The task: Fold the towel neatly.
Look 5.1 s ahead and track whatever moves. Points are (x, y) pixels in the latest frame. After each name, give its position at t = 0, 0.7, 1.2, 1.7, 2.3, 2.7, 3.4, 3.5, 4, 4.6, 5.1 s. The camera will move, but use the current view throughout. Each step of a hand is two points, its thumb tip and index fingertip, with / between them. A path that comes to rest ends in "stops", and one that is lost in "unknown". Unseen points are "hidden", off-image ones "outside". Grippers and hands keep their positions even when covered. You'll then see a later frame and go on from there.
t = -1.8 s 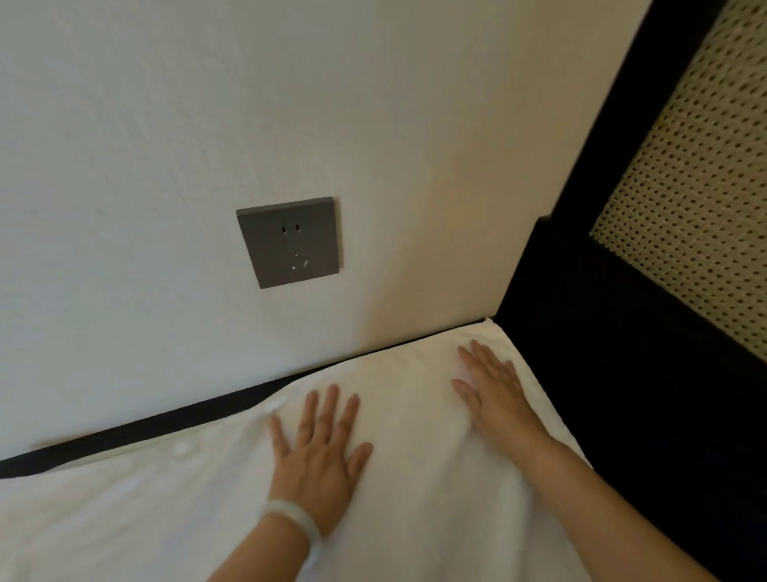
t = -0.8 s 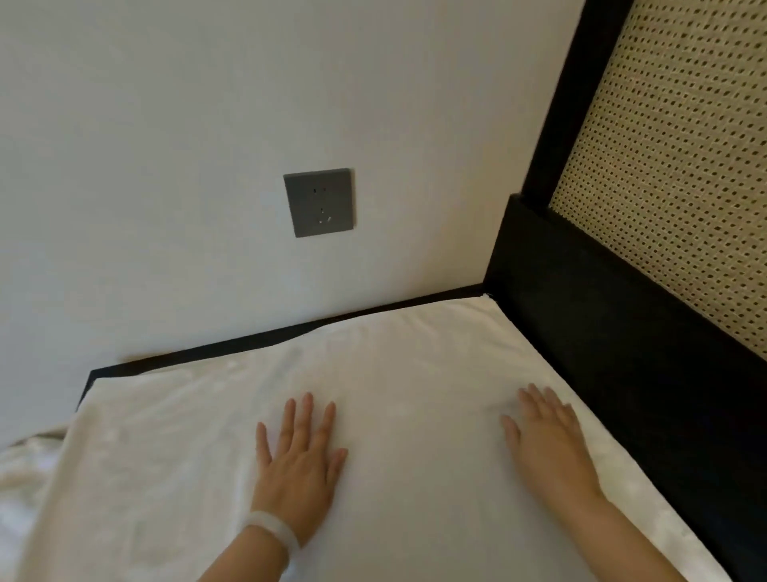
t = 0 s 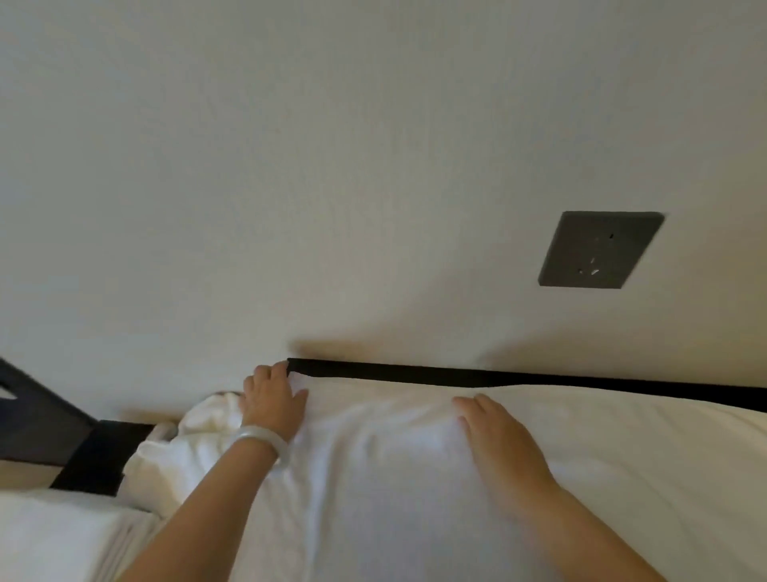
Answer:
large white towel: (503, 516) (460, 537) (472, 544) (508, 567) outside outside outside outside outside outside outside
left hand: (301, 388)/(283, 364) (270, 363)/(277, 364) (359, 427)/(343, 382) (421, 455)/(411, 406) (563, 501)/(543, 437) outside/(373, 546) outside/(431, 559) outside/(428, 498) outside/(358, 575) outside outside
right hand: (461, 418)/(450, 394) (454, 384)/(449, 381) (404, 427)/(422, 396) (602, 438)/(615, 405) (694, 449)/(720, 419) outside outside/(664, 567) (615, 571)/(634, 506) outside outside outside

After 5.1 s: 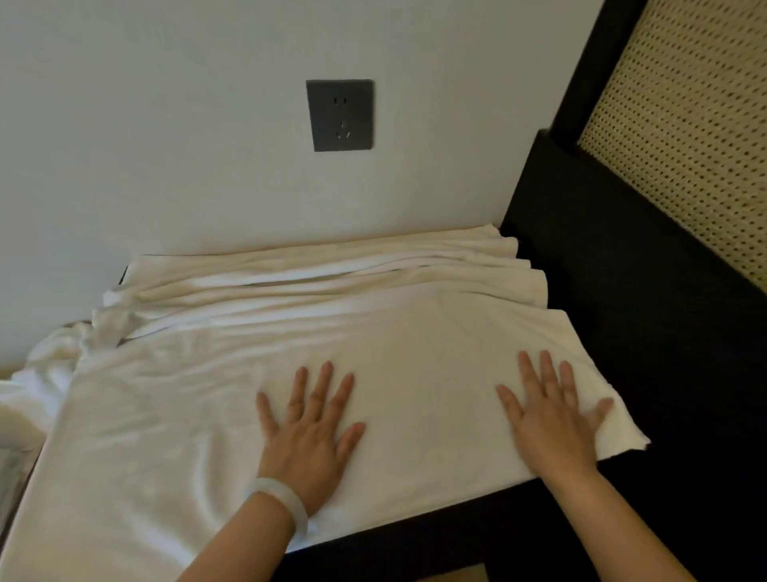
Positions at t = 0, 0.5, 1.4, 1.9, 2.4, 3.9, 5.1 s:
large white towel: (330, 378) (357, 375) (214, 406) (227, 346) (188, 333) (268, 309) (278, 366)
left hand: (357, 420)/(344, 392) (275, 445)/(267, 398) outside (26, 447)/(48, 412) (19, 440)/(36, 451) (94, 266)/(99, 280) (116, 334)/(118, 335)
right hand: (503, 383)/(526, 349) (282, 436)/(279, 377) (30, 538)/(46, 498) (92, 412)/(39, 407) (105, 265)/(102, 270) (301, 236)/(298, 244) (311, 318)/(308, 314)

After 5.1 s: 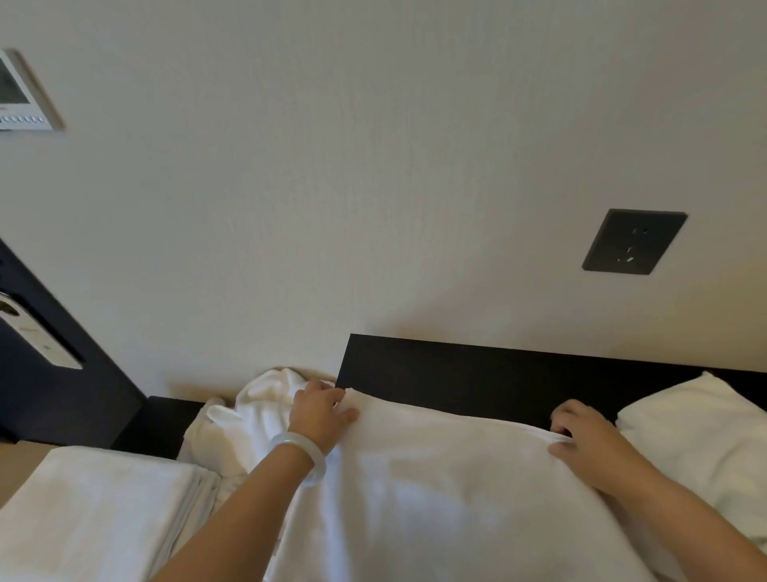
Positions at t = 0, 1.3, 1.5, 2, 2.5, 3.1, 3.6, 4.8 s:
large white towel: (515, 498) (663, 253) (649, 290) outside (525, 461) (520, 491) (524, 523) (532, 529)
left hand: (352, 409)/(349, 408) outside/(246, 32) outside unknown
right hand: (546, 445)/(550, 442) outside outside unknown

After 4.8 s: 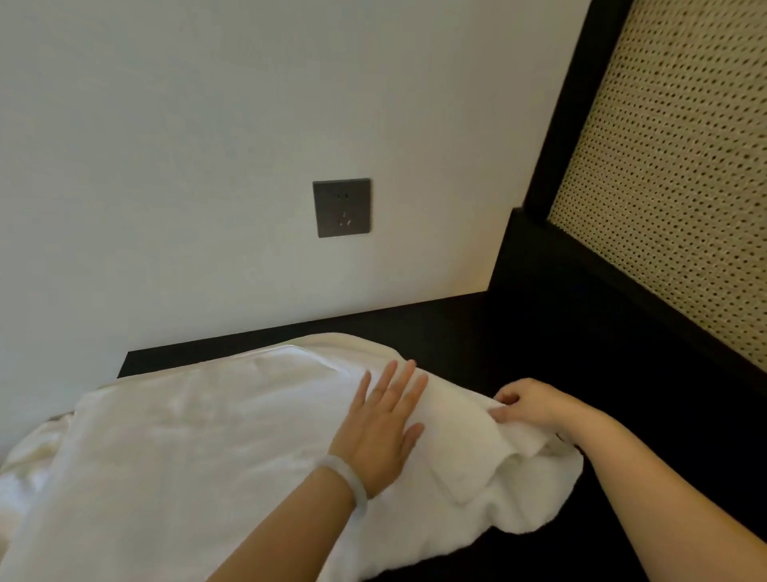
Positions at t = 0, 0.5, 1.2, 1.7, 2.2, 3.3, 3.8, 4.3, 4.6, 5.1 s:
large white towel: (288, 468) (287, 456) (287, 473) (294, 472) (272, 479) (329, 399) (350, 408) (344, 420) (354, 422) (356, 413)
left hand: (426, 416)/(425, 368) (380, 415)/(387, 395) (412, 479)/(422, 439) (337, 449)/(338, 424) (359, 430)/(353, 401) (405, 368)/(396, 338) (446, 384)/(434, 355) (388, 451)/(423, 435) (435, 407)/(438, 356) (385, 370)/(392, 345)
right hand: (485, 419)/(487, 416) (456, 474)/(430, 439) (430, 390)/(441, 434) (422, 353)/(418, 348) (424, 415)/(419, 412) (453, 327)/(454, 302) (510, 391)/(493, 366) (553, 473)/(545, 459) (583, 436)/(599, 466) (488, 455)/(461, 437)

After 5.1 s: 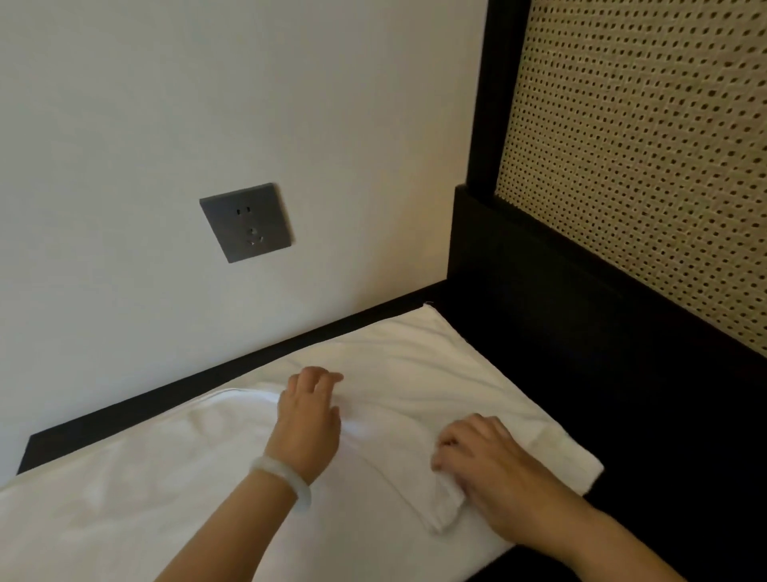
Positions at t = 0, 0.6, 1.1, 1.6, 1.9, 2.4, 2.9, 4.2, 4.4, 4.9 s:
large white towel: (306, 468) (313, 460) (309, 420) (317, 429) (316, 430) (316, 431) (300, 426) (288, 485) (306, 499) (288, 477)
left hand: (336, 404)/(341, 372) (286, 402)/(284, 370) (297, 367)/(293, 354) (290, 359)/(280, 356) (292, 365)/(282, 361) (284, 353)/(271, 359) (302, 362)/(293, 353) (336, 492)/(323, 464) (267, 537)/(254, 501) (178, 555)/(169, 524)
right hand: (464, 484)/(429, 473) (458, 335)/(448, 329) (420, 320)/(425, 323) (424, 304)/(422, 301) (415, 307)/(427, 311) (421, 286)/(434, 291) (397, 317)/(397, 293) (491, 431)/(493, 384) (491, 432)/(498, 395) (332, 446)/(338, 417)

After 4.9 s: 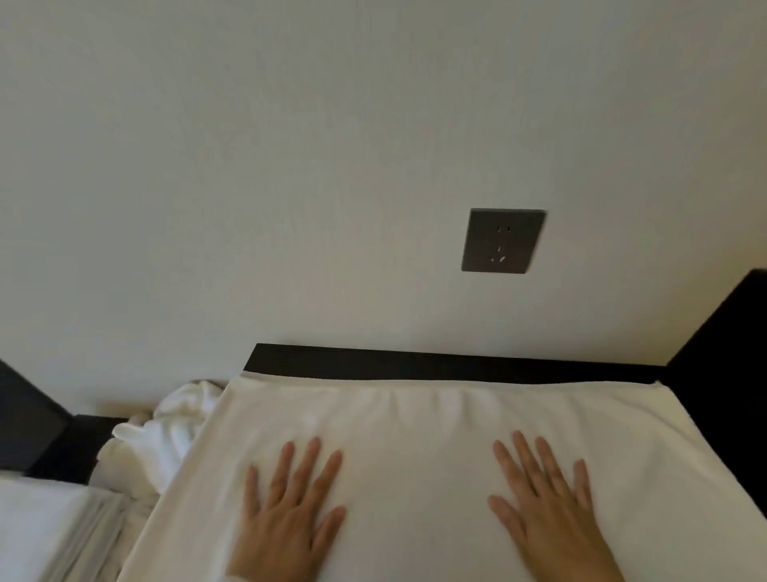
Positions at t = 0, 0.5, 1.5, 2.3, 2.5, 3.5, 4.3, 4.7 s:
large white towel: (437, 492) (441, 489) (431, 491) (410, 477) (395, 472) (338, 471) (335, 493) (382, 495)
left hand: (335, 505)/(328, 469) (395, 398)/(399, 381) (340, 389)/(326, 390) (266, 397)/(257, 391) (250, 390)/(242, 383) (166, 509)/(156, 522) (128, 555)/(100, 517) (298, 466)/(299, 441)
right hand: (494, 489)/(497, 459) (471, 396)/(468, 390) (477, 379)/(486, 388) (369, 424)/(366, 396) (362, 427)/(365, 396) (241, 427)/(239, 389) (233, 426)/(241, 389) (406, 447)/(410, 410)

